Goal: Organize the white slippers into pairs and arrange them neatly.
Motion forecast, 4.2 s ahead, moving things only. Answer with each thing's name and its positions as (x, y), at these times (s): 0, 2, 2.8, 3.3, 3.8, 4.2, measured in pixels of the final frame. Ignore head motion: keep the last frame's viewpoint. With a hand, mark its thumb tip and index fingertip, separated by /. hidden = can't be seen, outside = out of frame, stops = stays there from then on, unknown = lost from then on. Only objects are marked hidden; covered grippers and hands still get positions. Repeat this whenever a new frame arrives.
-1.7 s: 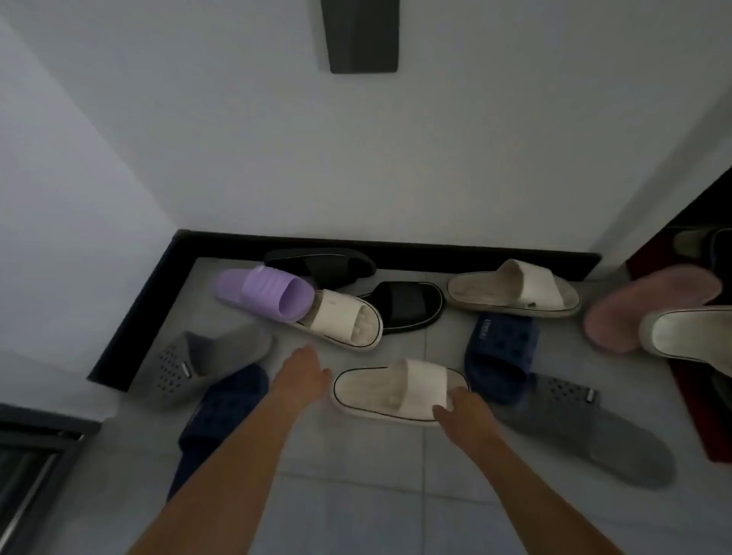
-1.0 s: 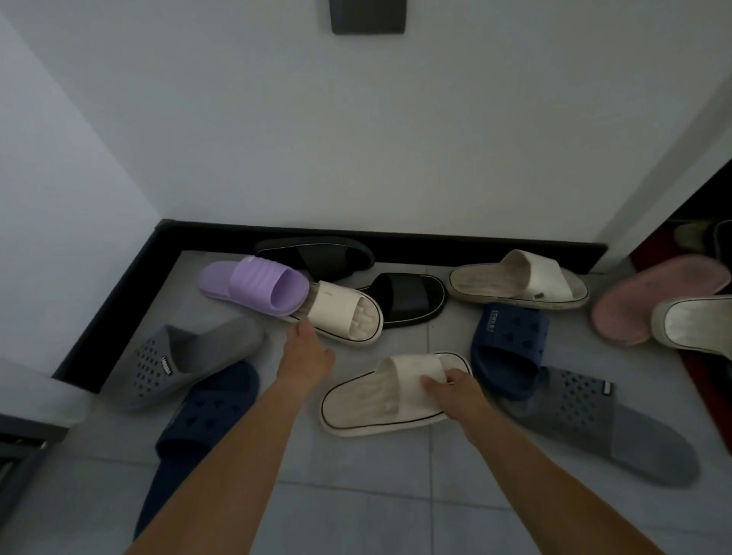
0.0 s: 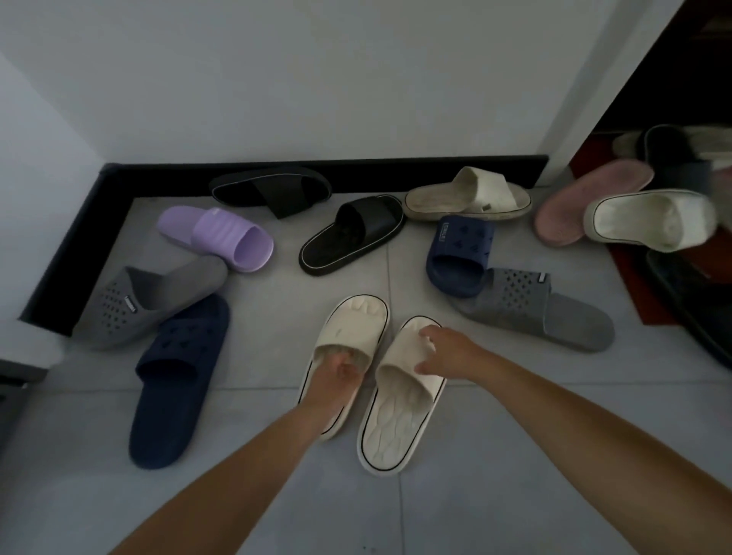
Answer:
white slipper with black trim: (404, 392) outside outside (37, 530) stops
white slipper with black trim: (343, 360) outside outside outside stops
navy blue slipper: (178, 378) (178, 378) (178, 378) (178, 378) (246, 373) (332, 356)
left hand: (358, 372)/(356, 359) outside outside (126, 404)/(112, 408) (239, 321)/(244, 325) (339, 324)/(342, 332)
right hand: (412, 368)/(421, 331) (321, 383)/(327, 370) (284, 417)/(286, 405) (284, 409)/(286, 399) (347, 335)/(351, 328) (443, 278)/(446, 289)

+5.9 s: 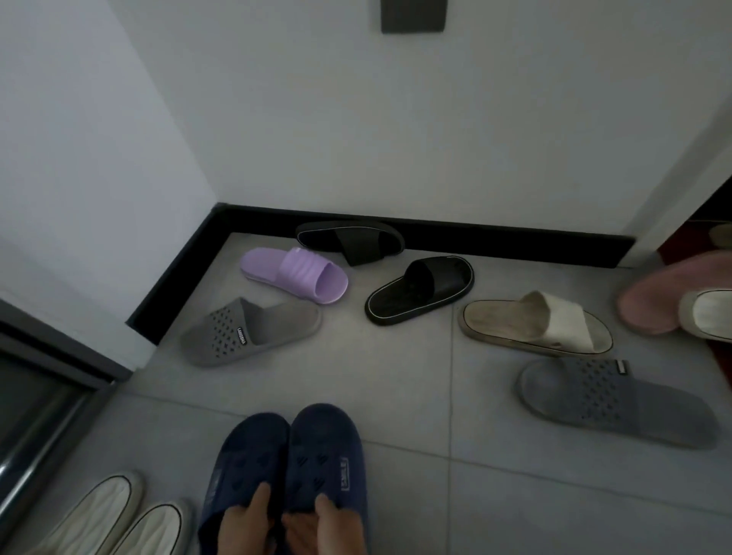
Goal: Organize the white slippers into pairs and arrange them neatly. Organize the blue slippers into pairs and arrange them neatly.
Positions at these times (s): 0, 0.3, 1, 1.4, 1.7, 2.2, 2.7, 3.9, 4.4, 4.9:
gray perforated slipper: (252, 330) (252, 330) (252, 330) (252, 330) (252, 330) (249, 329) (281, 331) (407, 547) (398, 542) (412, 469)
gray perforated slipper: (615, 400) (615, 400) (615, 400) (615, 400) (615, 400) (574, 391) (533, 381) outside outside (484, 505)

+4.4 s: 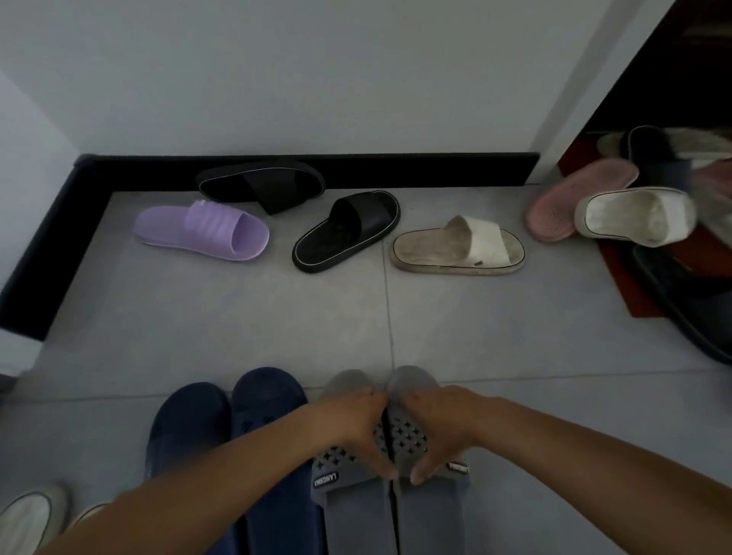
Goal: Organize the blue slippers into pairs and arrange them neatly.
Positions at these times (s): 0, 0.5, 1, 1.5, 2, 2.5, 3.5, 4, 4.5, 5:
gray perforated slipper: (355, 469) (368, 426) stops
gray perforated slipper: (429, 463) (432, 405) stops
worn off-white slipper: (457, 247) (457, 247) (451, 251) (497, 266) (508, 281) (491, 289) (501, 289) stops
white slipper with black trim: (635, 215) (635, 215) (635, 215) (635, 215) (635, 215) (642, 212) (590, 231) (592, 251) (628, 250) (621, 204)
left hand: (396, 476)/(396, 410) (476, 337)/(459, 297) (509, 255)/(481, 233) (547, 252)/(557, 246) (565, 260)/(568, 251) (571, 264)/(545, 254) (582, 218)/(572, 208) (599, 237)/(579, 230) (639, 232)/(617, 226) (621, 189)/(609, 175)
right hand: (411, 479)/(393, 407) (480, 358)/(479, 319) (634, 267)/(629, 248) (609, 210)/(602, 211) outside (679, 184)/(670, 208) (689, 203)/(684, 210) outside outside outside

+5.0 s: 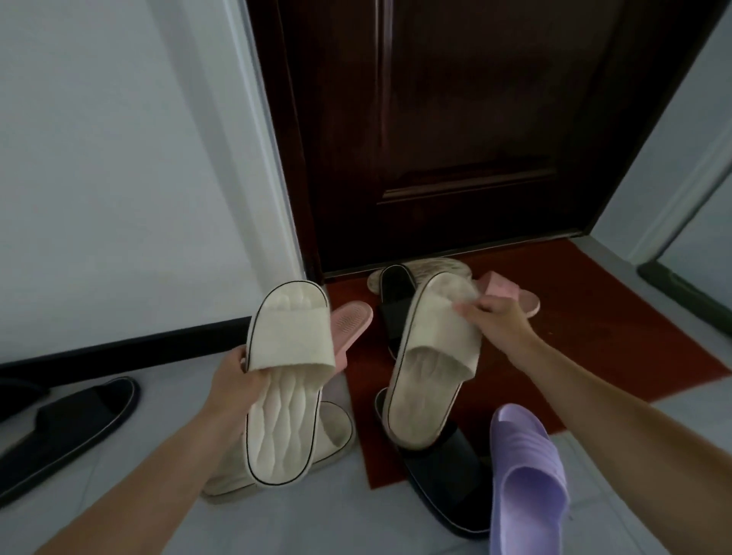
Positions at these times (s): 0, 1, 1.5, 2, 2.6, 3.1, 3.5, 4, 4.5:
white slipper with black trim: (287, 381) (194, 528) outside outside (297, 451) (249, 459) (299, 426) (355, 393) (368, 344)
worn off-white slipper: (433, 358) (303, 481) (331, 508) (379, 511) (386, 495) stops
left hand: (270, 372)/(269, 354) (182, 520)/(191, 505) (207, 540)/(213, 533) (226, 531)/(222, 520) (290, 432)/(289, 428) (245, 440)/(246, 442) (288, 415)/(284, 398) (332, 405)/(335, 393) (337, 370)/(329, 351)
right hand: (451, 304)/(460, 321) (279, 411)/(311, 412) (299, 442)/(332, 444) (351, 444)/(378, 444) (396, 382)/(406, 394) (366, 381)/(370, 385) (370, 368)/(373, 373) (441, 317)/(442, 317) (445, 290)/(445, 289)

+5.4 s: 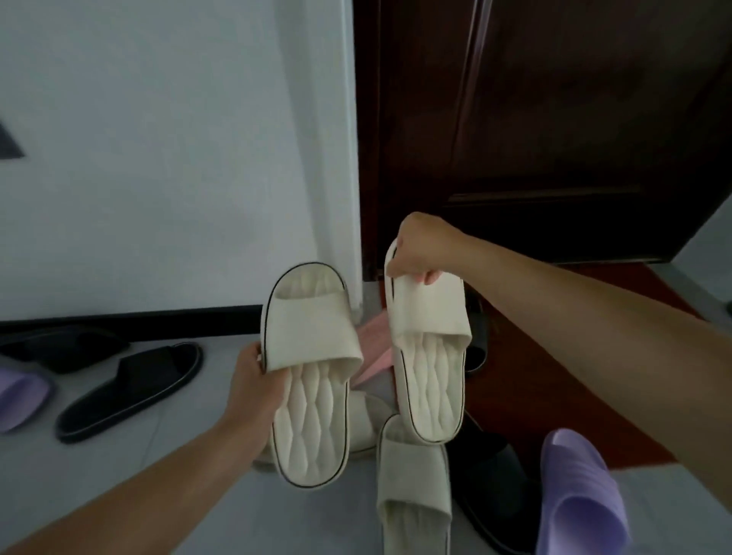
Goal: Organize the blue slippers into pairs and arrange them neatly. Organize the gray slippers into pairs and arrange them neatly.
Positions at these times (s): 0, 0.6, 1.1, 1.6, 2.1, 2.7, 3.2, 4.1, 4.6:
worn off-white slipper: (357, 426) (357, 426) (357, 426) (357, 426) (323, 428) outside outside outside outside
white slipper with black trim: (310, 373) outside outside outside outside stops
worn off-white slipper: (414, 492) (414, 492) (414, 492) (414, 492) (418, 511) outside outside outside outside
white slipper with dirty sole: (428, 338) outside outside outside outside stops
purple slipper: (581, 498) (581, 498) (581, 498) (581, 498) (581, 498) (581, 498) (581, 498) (578, 533) (603, 532)
left hand: (288, 368)/(297, 364) outside/(201, 541) outside outside/(238, 551) (350, 429)/(339, 416) (431, 543)/(426, 542) outside (463, 471)/(466, 475) (461, 457)/(463, 461)
right hand: (396, 271)/(406, 268) (278, 474)/(285, 474) outside outside (398, 449)/(408, 422) (472, 503)/(515, 522) outside (593, 514)/(576, 440) (599, 493)/(584, 451)

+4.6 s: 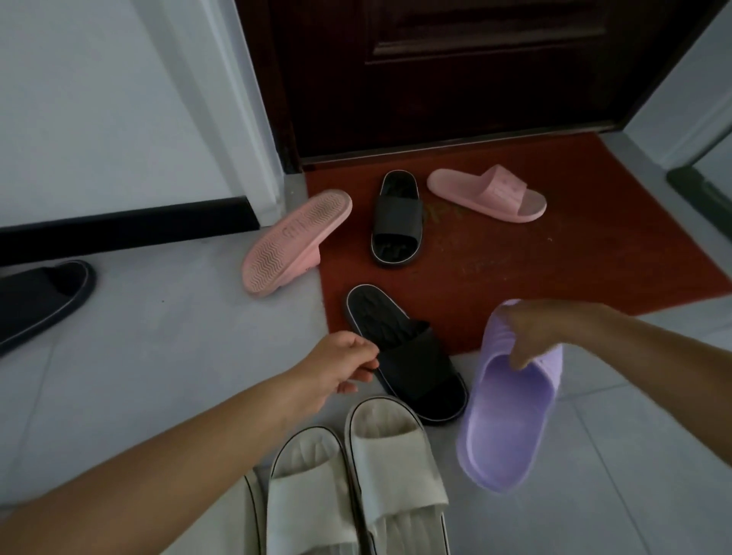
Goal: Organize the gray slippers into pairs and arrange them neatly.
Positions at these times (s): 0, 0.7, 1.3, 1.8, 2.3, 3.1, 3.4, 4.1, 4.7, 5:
purple slipper: outside outside outside outside outside (563, 383) (613, 414) (724, 397) hidden hidden
purple slipper: (511, 395) outside outside outside outside (708, 465) outside outside hidden hidden
left hand: (375, 348)/(377, 350) outside outside outside outside (641, 393)/(610, 397) (685, 418)/(674, 426) outside (378, 316)/(385, 316) (402, 344)/(386, 329)
right hand: (511, 363)/(505, 327) (0, 363)/(76, 362) outside outside outside (707, 443)/(722, 472) outside outside (430, 325)/(427, 314) (400, 305)/(399, 300)

